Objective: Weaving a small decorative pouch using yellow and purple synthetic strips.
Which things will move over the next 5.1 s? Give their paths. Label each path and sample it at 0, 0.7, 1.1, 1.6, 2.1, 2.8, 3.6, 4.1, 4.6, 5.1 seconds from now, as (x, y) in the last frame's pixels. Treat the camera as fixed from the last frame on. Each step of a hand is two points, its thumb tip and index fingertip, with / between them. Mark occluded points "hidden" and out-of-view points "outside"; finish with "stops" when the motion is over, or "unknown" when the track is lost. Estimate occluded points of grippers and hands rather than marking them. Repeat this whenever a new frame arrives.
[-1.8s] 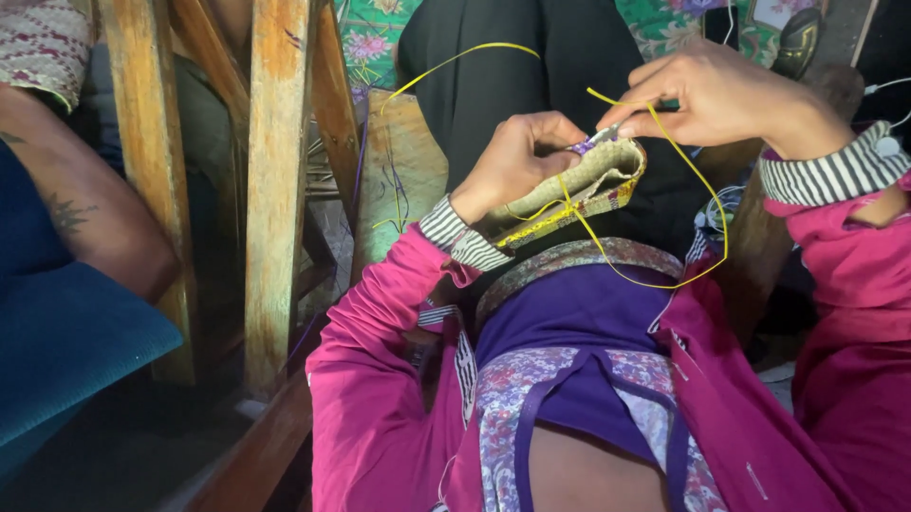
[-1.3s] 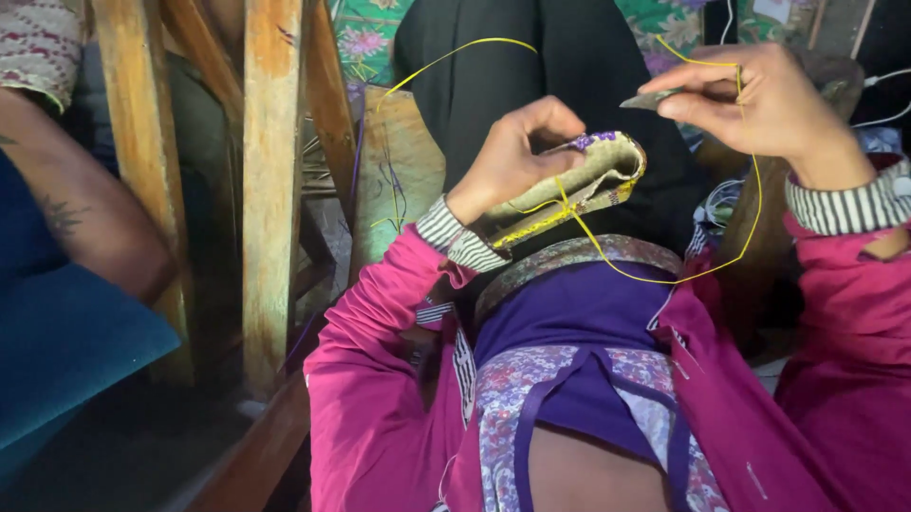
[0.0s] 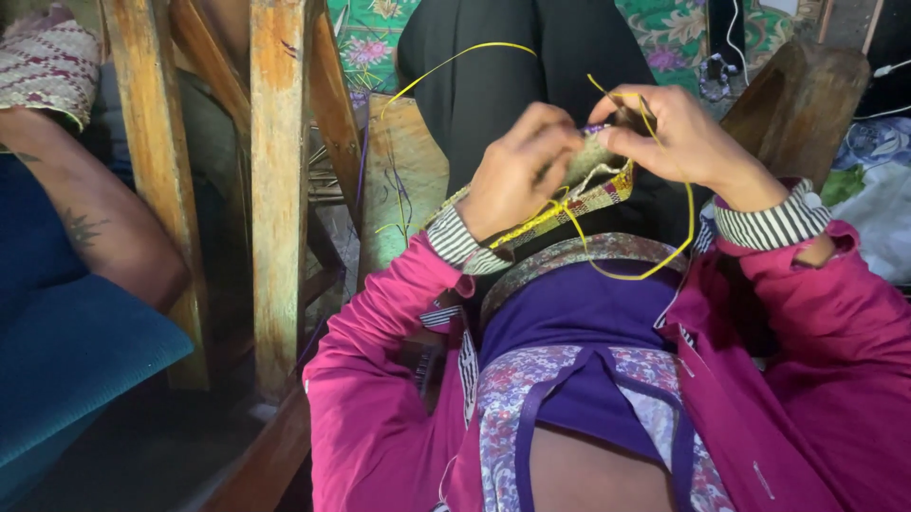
small metal knife: (626, 114) (621, 130) (606, 139) (601, 137) (605, 131) (600, 140) (659, 97) (658, 103) stops
long yellow synthetic strip: (689, 239) (723, 268) (706, 268) (698, 267) (733, 258) (700, 266) (740, 249) (682, 227) (688, 227) (691, 231)
left hand: (565, 155)/(580, 144) (567, 133)/(579, 140) (580, 157)/(585, 153) (573, 151)/(586, 148) (579, 156)/(588, 149) (581, 156)/(589, 149) (583, 152)/(585, 144) (568, 140)/(572, 131) (573, 118)/(571, 124) (572, 119)/(572, 123)
right hand: (600, 136)/(596, 133) (634, 130)/(601, 123) (637, 127)/(636, 128) (644, 120)/(634, 131) (619, 130)/(617, 123) (642, 125)/(631, 132) (665, 94)/(661, 89) (622, 121)/(616, 121) stops

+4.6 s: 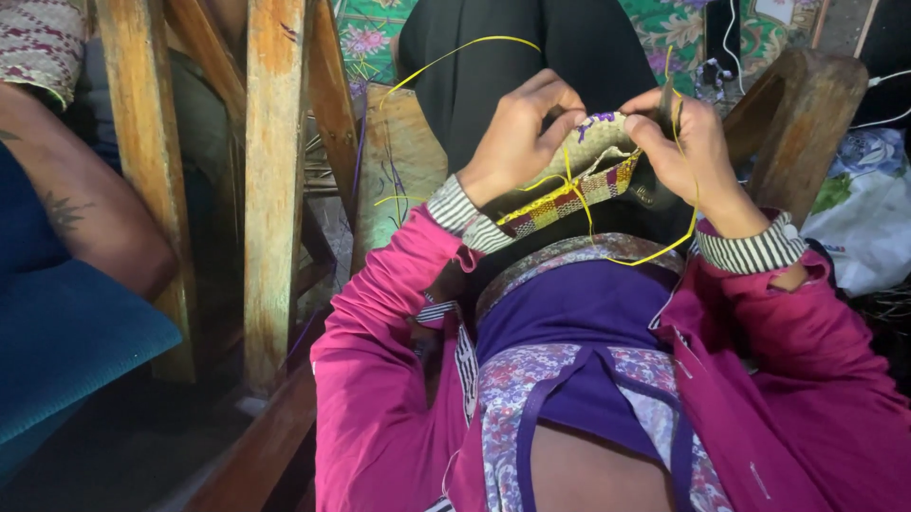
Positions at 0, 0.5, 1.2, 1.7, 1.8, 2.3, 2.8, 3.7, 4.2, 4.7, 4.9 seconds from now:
small metal knife: (666, 102) (670, 106) (668, 103) (625, 116) (622, 117) (624, 125) (620, 112) (641, 95) stops
long yellow synthetic strip: (692, 228) (695, 232) (720, 268) (680, 274) (686, 281) (707, 280) (675, 280) (699, 255) (697, 249) (696, 253) (703, 262)
left hand: (582, 113)/(581, 119) (582, 114)/(581, 118) (581, 125)/(586, 106) (586, 131)/(589, 125) (587, 130)/(593, 123) (588, 134)/(601, 126) (591, 147)/(574, 68) (576, 133)/(605, 119) (585, 115)/(596, 120) (592, 120)/(586, 122) (586, 122)/(582, 132)
right hand: (629, 118)/(622, 116) (636, 114)/(624, 116) (667, 132)/(676, 151) (657, 113)/(663, 127) (684, 127)/(658, 131) (676, 119)/(644, 133) (636, 122)/(641, 120) (645, 109)/(631, 103) (642, 105)/(625, 99) stops

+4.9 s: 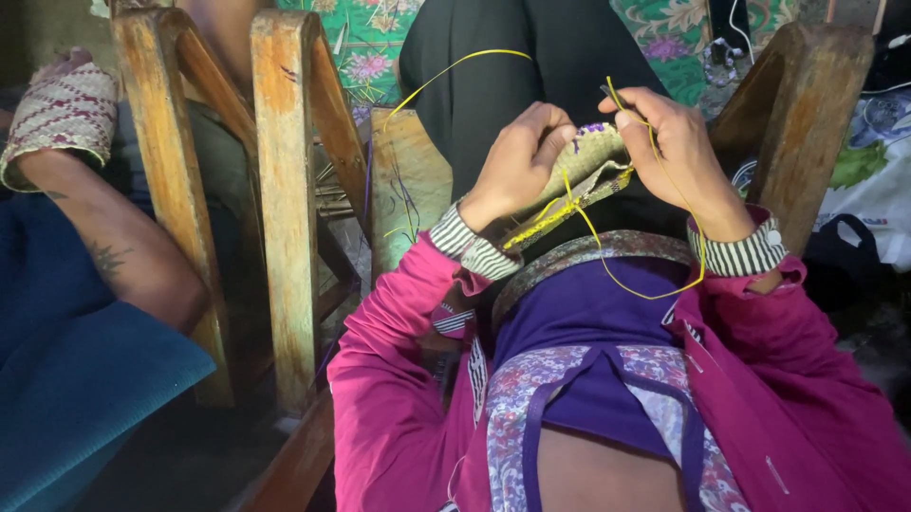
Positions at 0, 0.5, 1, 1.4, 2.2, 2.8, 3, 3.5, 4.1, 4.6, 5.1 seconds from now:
yellow and purple woven pouch: (574, 182) (579, 186) (586, 212) (592, 204) (584, 202) (581, 192) stops
small metal knife: (615, 98) (614, 102) (628, 142) (624, 154) (607, 147) (604, 137) (608, 133) (605, 133) (611, 140) (607, 134) (654, 83)
long yellow synthetic strip: (702, 256) (707, 263) (734, 296) (722, 304) (711, 299) (721, 273) (736, 254) (740, 247) (731, 265) (736, 253) (755, 263)
left hand: (569, 129)/(566, 139) (572, 130)/(576, 128) (608, 190)/(591, 170) (604, 170)/(601, 163) (600, 161)/(586, 152) (595, 149)/(578, 151) (596, 150)/(581, 149) (594, 152)/(583, 147) (601, 158)/(590, 151) (597, 155)/(587, 138) (596, 151)/(588, 145)
right hand: (623, 114)/(604, 107) (621, 120)/(608, 103) (639, 156)/(628, 132) (671, 153)/(651, 151) (678, 156)/(634, 146) (667, 131)/(628, 134) (660, 122)/(617, 118) (630, 131)/(613, 120) (666, 132)/(619, 136) (628, 132)/(609, 121) (671, 100)/(648, 105)

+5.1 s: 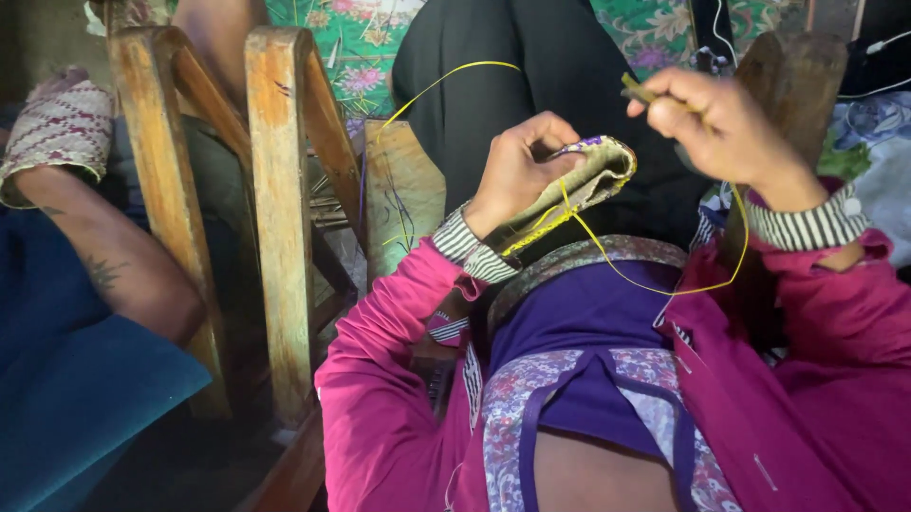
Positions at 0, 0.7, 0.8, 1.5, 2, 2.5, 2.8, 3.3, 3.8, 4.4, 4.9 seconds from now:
yellow and purple woven pouch: (569, 192) (558, 190) (559, 187) (571, 113) (613, 84) (576, 131) (566, 156) (560, 160) (557, 156) (564, 159) (568, 160)
small metal knife: (638, 91) (629, 114) (633, 115) (720, 143) (753, 68) (649, 89) (635, 91) (610, 94) (551, 129) stops
long yellow synthetic strip: (740, 263) (639, 262) (643, 274) (660, 238) (697, 152) (620, 112) (621, 118) (638, 145) (598, 131) (588, 128) (587, 128)
left hand: (584, 157)/(575, 151) (557, 148)/(558, 156) (564, 136)/(562, 147) (572, 155)/(575, 140) (620, 139)/(644, 101) (545, 108)/(520, 47) (538, 130)/(539, 108) (510, 125)/(517, 132) (509, 133)/(517, 127) (513, 128)/(530, 124) (517, 130)/(537, 126)
right hand: (654, 107)/(633, 112) (595, 133)/(591, 123) (599, 136)/(593, 126) (659, 145)/(648, 125) (687, 80)/(693, 90) (597, 97)/(595, 91) (574, 125)/(582, 107) (588, 112)/(574, 101) (565, 131)/(558, 119) (561, 122)/(580, 116) (567, 122)/(583, 115)

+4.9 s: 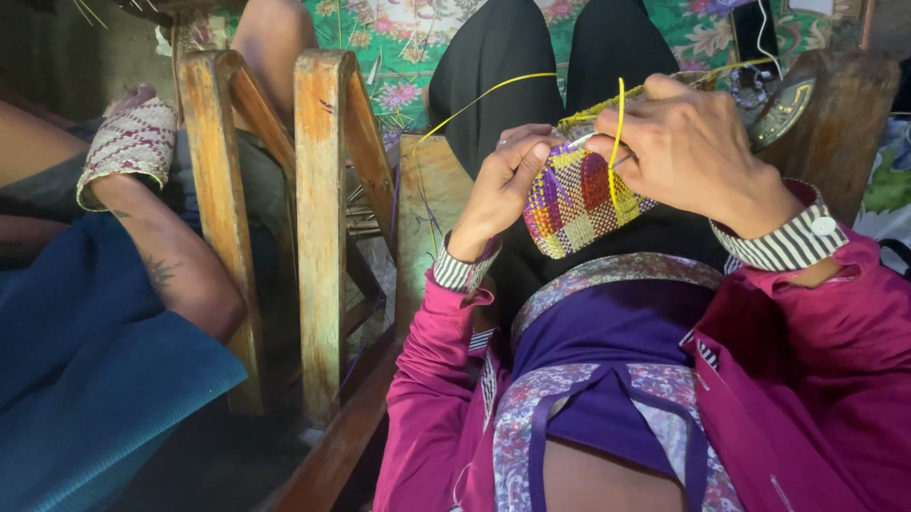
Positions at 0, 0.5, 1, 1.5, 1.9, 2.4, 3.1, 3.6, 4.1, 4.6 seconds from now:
yellow and purple woven pouch: (595, 178) (603, 187) (608, 185) (606, 188) (610, 196) (614, 199) (618, 188) (633, 179) (623, 168) (645, 153)
small metal knife: (579, 141) (589, 148) (592, 158) (594, 158) (598, 166) (597, 178) (620, 174) (631, 174) (641, 174) (604, 181)
long yellow synthetic strip: (615, 146) (617, 152) (627, 161) (626, 160) (624, 168) (649, 185) (675, 173) (765, 168) (675, 188) (672, 199)
left hand: (545, 148)/(565, 144) (554, 156)/(575, 156) (559, 161)/(571, 161) (567, 163)/(578, 166) (570, 171)/(579, 177) (579, 176)/(586, 181) (577, 177)/(587, 182) (558, 189)/(568, 195) (557, 172)/(556, 168) (563, 173)/(588, 163)
right hand: (595, 141)/(611, 134) (581, 159)/(603, 141) (612, 164)/(616, 149) (647, 158)/(633, 155) (591, 182)/(622, 154) (586, 187)/(626, 173) (596, 189)/(626, 183) (749, 48)/(780, 116) (612, 172)/(621, 206) (603, 186)/(606, 185)

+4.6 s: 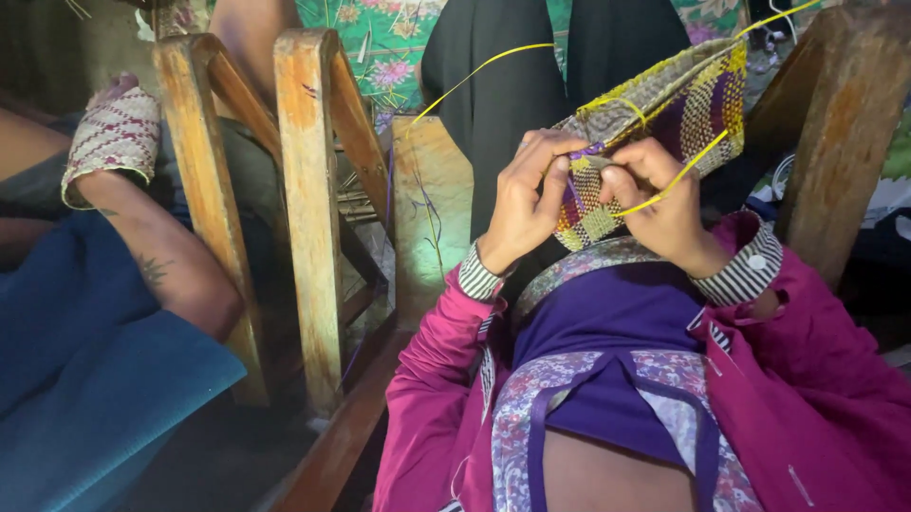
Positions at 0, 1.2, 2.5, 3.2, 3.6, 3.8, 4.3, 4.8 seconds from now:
yellow and purple woven pouch: (648, 131) (655, 125) (662, 119) (663, 114) (648, 110) (644, 110) stops
small metal knife: (604, 162) (610, 151) (618, 148) (624, 174) (611, 163) (611, 163) (611, 165) (640, 184)
long yellow synthetic strip: (676, 179) (672, 167) (688, 174) (681, 188) (704, 186) (675, 211) (689, 167) (686, 208)
left hand: (559, 157)/(585, 145) (569, 157)/(579, 148) (585, 171)/(577, 148) (609, 184)/(602, 156) (586, 171)/(584, 166) (598, 175)/(596, 170) (602, 177)/(599, 159) (610, 179)/(605, 192)
right hand: (603, 167)/(607, 166) (614, 153)/(619, 154) (615, 148)/(608, 140) (609, 165)/(604, 164) (618, 160)/(618, 155) (612, 163)/(608, 172) (617, 156)/(615, 154) (629, 160)/(625, 172)

